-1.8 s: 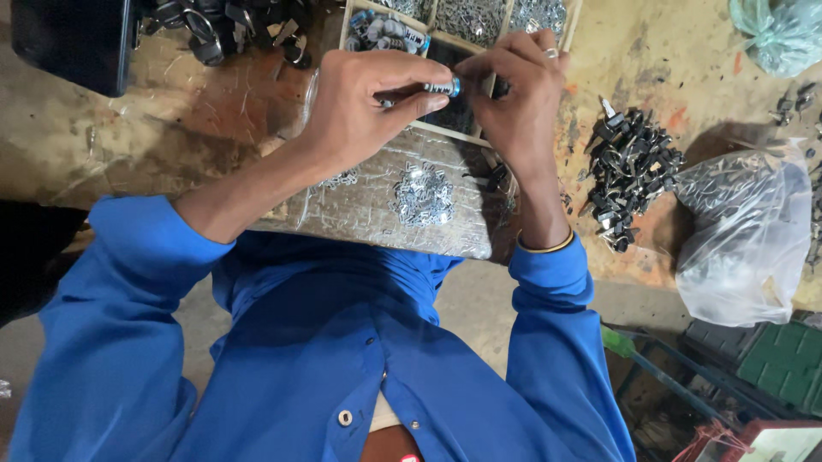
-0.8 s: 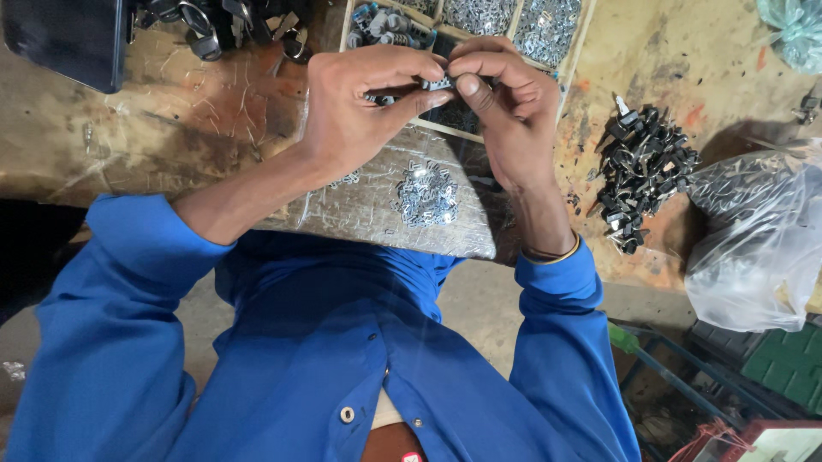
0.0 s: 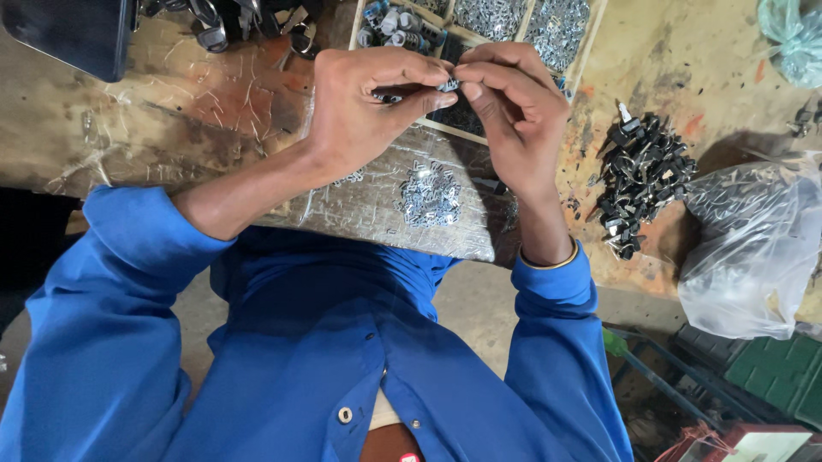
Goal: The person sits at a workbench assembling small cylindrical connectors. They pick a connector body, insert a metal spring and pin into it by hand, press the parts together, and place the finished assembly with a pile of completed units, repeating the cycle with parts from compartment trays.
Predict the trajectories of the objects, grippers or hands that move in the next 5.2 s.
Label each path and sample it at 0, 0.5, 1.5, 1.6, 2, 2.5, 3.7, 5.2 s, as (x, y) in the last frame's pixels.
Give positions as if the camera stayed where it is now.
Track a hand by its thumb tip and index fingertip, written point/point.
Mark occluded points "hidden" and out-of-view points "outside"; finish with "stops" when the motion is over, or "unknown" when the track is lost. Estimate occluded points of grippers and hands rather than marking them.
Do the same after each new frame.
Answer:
right hand: (464, 88)/(463, 72) (458, 92)/(458, 76) (484, 78)/(489, 76) (484, 77)/(486, 69) (476, 89)/(481, 75) (462, 90)/(467, 78) (450, 102)/(460, 82) (461, 88)/(469, 79)

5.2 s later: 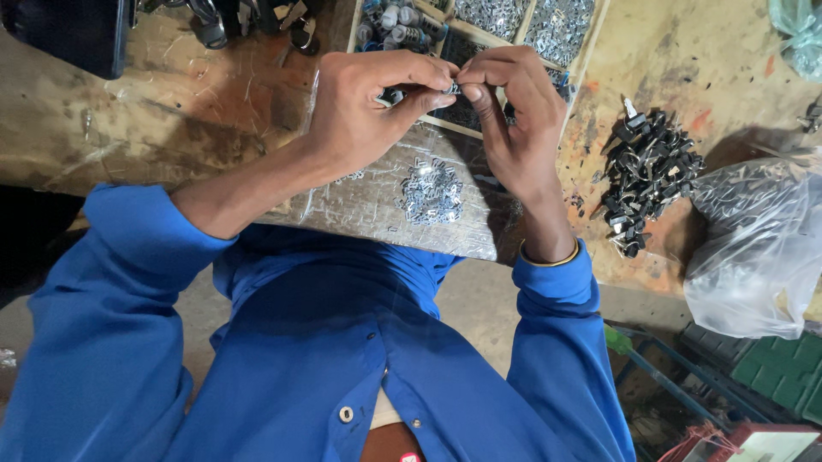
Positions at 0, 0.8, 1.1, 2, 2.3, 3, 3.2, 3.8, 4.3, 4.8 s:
right hand: (463, 83)/(471, 74) (477, 94)/(482, 81) (480, 71)/(488, 66) (473, 79)/(473, 74) (468, 79)/(471, 71) (477, 82)/(483, 74) (474, 81)/(482, 72) (472, 82)/(476, 72) (472, 90)/(469, 73) (521, 160)/(527, 140)

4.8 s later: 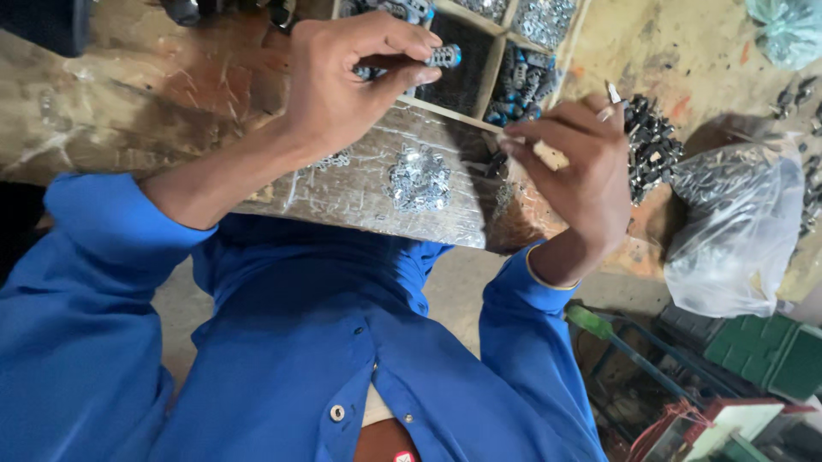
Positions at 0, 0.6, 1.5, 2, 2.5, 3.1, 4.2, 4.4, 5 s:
grey lock cylinder with blue cap: (442, 56) (446, 49) (327, 208) (333, 211) (373, 218) (381, 222) (382, 221) (385, 223) (384, 230)
left hand: (429, 65)/(422, 48) (429, 64)/(424, 42) (322, 220)/(313, 197) (328, 223)/(321, 206) (368, 231)/(364, 212) (369, 232)/(373, 217) (375, 234)/(372, 218) (375, 235)/(373, 223) (379, 239)/(372, 226)
right hand: (508, 145)/(515, 125) (416, 209)/(425, 201) (348, 210)/(368, 177) (353, 217)/(372, 180) (400, 221)/(406, 218) (391, 232)/(402, 225) (395, 230)/(410, 217) (392, 232)/(409, 221) (454, 223)/(481, 201)

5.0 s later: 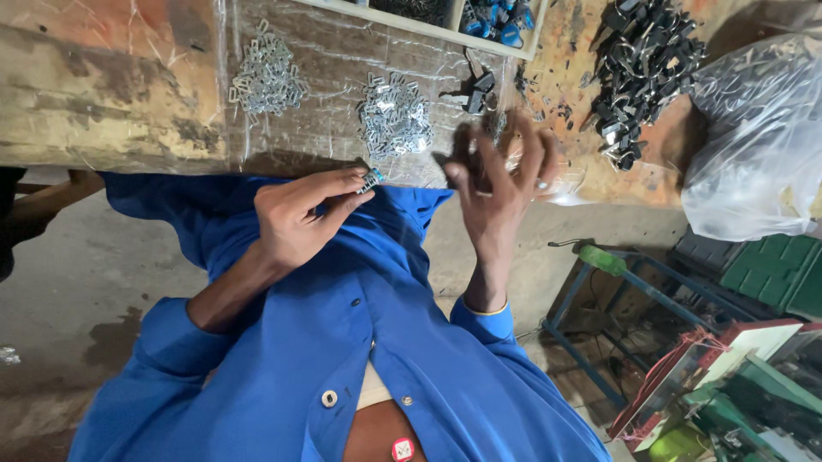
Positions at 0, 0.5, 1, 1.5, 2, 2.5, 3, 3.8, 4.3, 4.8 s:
grey lock cylinder with blue cap: (369, 181) (347, 167) (352, 163) (358, 161) (321, 154) (298, 149) (324, 150) (299, 142) (313, 143) (319, 142)
left hand: (365, 192)/(354, 177) (344, 183)/(331, 166) (353, 178)/(338, 161) (352, 175)/(343, 160) (316, 169)/(302, 157) (298, 170)/(281, 154) (324, 166)/(309, 150) (293, 157)/(279, 141) (312, 161)/(296, 146) (310, 165)/(300, 146)
right hand: (447, 166)/(475, 138) (423, 198)/(430, 189) (376, 178)/(380, 163) (370, 172)/(403, 138) (350, 157)/(339, 132) (337, 176)/(339, 145) (349, 165)/(346, 158) (315, 167)/(319, 110) (350, 180)/(344, 171) (326, 160)/(334, 129)

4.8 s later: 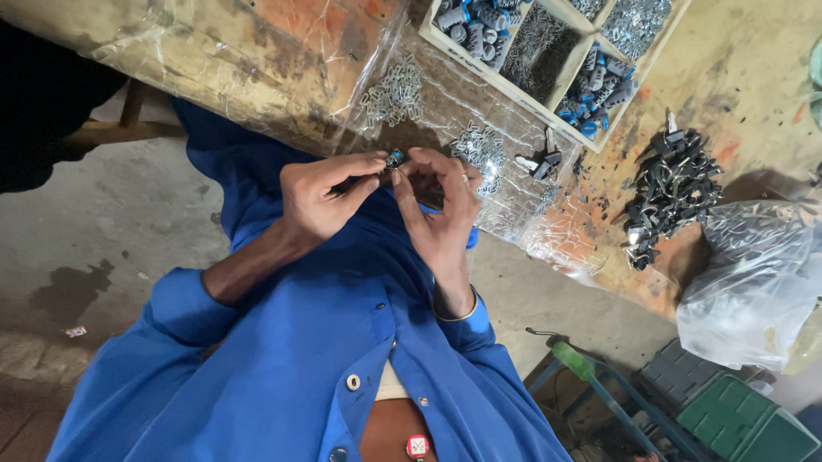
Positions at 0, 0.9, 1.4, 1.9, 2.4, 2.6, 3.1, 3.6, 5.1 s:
grey lock cylinder with blue cap: (392, 160) (388, 161) (394, 166) (393, 168) (381, 158) (391, 163) (402, 169) (405, 169) (430, 201)
black-headed key set: (546, 162) (546, 162) (546, 162) (546, 162) (546, 162) (546, 162) (546, 162) (546, 162) (481, 208)
left hand: (376, 177)/(376, 158) (381, 174)/(374, 157) (384, 180)/(381, 161) (382, 179)/(381, 164) (374, 171)/(368, 154) (383, 176)/(379, 159) (395, 182)/(390, 164) (389, 182)/(392, 165) (427, 206)/(433, 187)
right hand: (396, 176)/(415, 154) (402, 192)/(407, 183) (410, 178)/(417, 173) (404, 181)/(413, 176) (408, 164)/(422, 144) (406, 202)/(415, 184) (434, 185)/(436, 176) (407, 188)/(420, 176) (468, 214)/(482, 195)

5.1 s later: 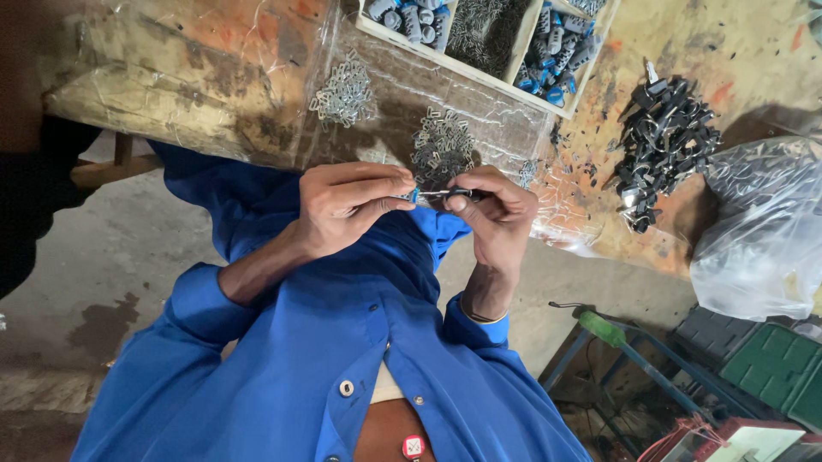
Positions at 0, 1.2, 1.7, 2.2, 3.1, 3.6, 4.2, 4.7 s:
grey lock cylinder with blue cap: (407, 195) hidden (498, 85) hidden hidden hidden hidden hidden
black-headed key set: (460, 194) (637, 205) (641, 209) (646, 215) stops
black-headed key set: hidden hidden (639, 205) (513, 147) (518, 130) stops
grey lock cylinder with blue cap: hidden hidden hidden hidden hidden (425, 24) (415, 32) (413, 38)
left hand: (406, 200)/(407, 180) (434, 234)/(436, 211) (486, 99)/(498, 98) (487, 65)/(489, 57) (490, 27)/(490, 8) (476, 9)/outside (473, 21)/outside (476, 33)/outside
right hand: (452, 201)/(462, 180) (619, 200)/(646, 187) (683, 202)/(685, 196) (506, 146)/(510, 134) (516, 126)/(525, 114) (492, 65)/(503, 50) (514, 9)/(524, 2) (495, 18)/outside

